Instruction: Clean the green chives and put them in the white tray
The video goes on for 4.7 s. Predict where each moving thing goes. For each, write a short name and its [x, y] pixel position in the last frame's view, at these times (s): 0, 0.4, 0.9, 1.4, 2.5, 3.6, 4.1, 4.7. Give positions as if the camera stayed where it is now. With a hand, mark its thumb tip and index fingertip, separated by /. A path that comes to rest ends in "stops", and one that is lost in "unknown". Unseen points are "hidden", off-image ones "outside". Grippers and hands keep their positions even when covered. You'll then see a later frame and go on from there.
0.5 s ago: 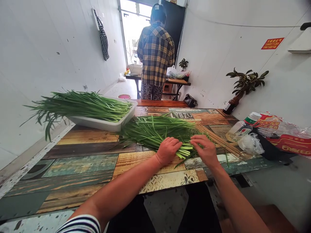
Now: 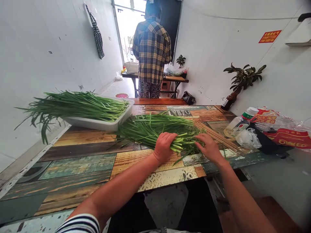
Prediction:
left hand: [178, 142]/[177, 137] [181, 146]/[180, 137] [182, 147]/[181, 142] [179, 145]/[181, 142] [182, 148]/[183, 143] [179, 145]/[179, 138] [180, 144]/[181, 143] [179, 146]/[180, 144]
right hand: [196, 141]/[194, 139] [195, 141]/[192, 141] [185, 142]/[185, 140] [193, 141]/[189, 134] [188, 144]/[185, 144] [189, 134]/[188, 135] [183, 144]/[182, 145] [191, 143]/[187, 140]

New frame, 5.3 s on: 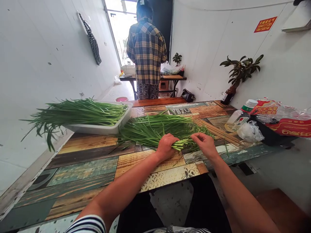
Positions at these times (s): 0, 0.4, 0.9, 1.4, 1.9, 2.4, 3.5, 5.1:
right hand: [190, 137]/[189, 138] [188, 139]/[186, 140] [192, 136]/[191, 139] [182, 143]/[182, 145] [183, 142]/[184, 146] [183, 143]/[185, 146] [189, 134]/[189, 142] [168, 132]/[168, 124]

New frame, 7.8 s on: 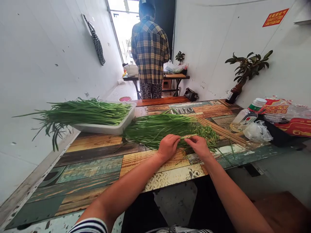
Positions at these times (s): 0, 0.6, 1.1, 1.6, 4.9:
right hand: [184, 138]/[184, 140] [186, 139]/[187, 139] [200, 134]/[206, 143] [188, 138]/[186, 136] unknown

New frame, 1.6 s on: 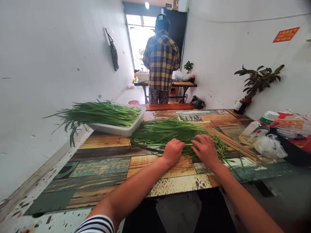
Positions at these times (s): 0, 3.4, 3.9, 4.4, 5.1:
small bunch of green chives: [163, 146] [170, 146] [165, 146] [167, 146] [167, 148]

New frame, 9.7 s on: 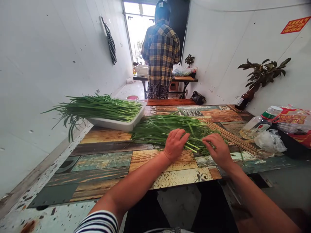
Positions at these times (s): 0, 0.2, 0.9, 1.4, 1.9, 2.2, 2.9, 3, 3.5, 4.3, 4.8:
left hand: [186, 139]/[188, 135] [188, 142]/[188, 140] [188, 147]/[188, 145] [187, 142]/[186, 143] [189, 143]/[186, 144] [186, 142]/[186, 143] [188, 143]/[188, 140] [188, 142]/[187, 140] [188, 140]/[189, 137] [187, 142]/[189, 140] [188, 144]/[190, 141]
right hand: [204, 143]/[202, 142] [203, 145]/[202, 144] [197, 142]/[196, 142] [210, 138]/[215, 138] [196, 139]/[196, 143] [195, 141]/[193, 143] [207, 129]/[207, 128] [203, 127]/[203, 128] [204, 144]/[203, 144] [208, 130]/[205, 131] [194, 136]/[194, 139]

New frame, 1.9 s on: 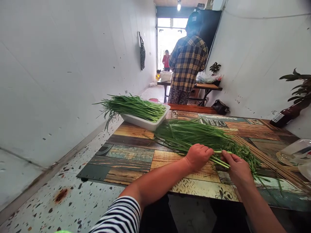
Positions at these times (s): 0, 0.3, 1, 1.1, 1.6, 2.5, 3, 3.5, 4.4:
left hand: [212, 154]/[209, 155] [209, 153]/[209, 153] [212, 154]/[211, 150] [211, 153]/[210, 150] [213, 151]/[213, 147] [211, 153]/[213, 151] [212, 155]/[213, 152] [212, 154]/[213, 151] [213, 160]/[213, 157]
right hand: [222, 151]/[221, 155] [222, 154]/[218, 155] [234, 143]/[233, 142] [229, 140]/[229, 141] [232, 159]/[230, 158] [237, 145]/[232, 145] [220, 148]/[218, 151] unknown

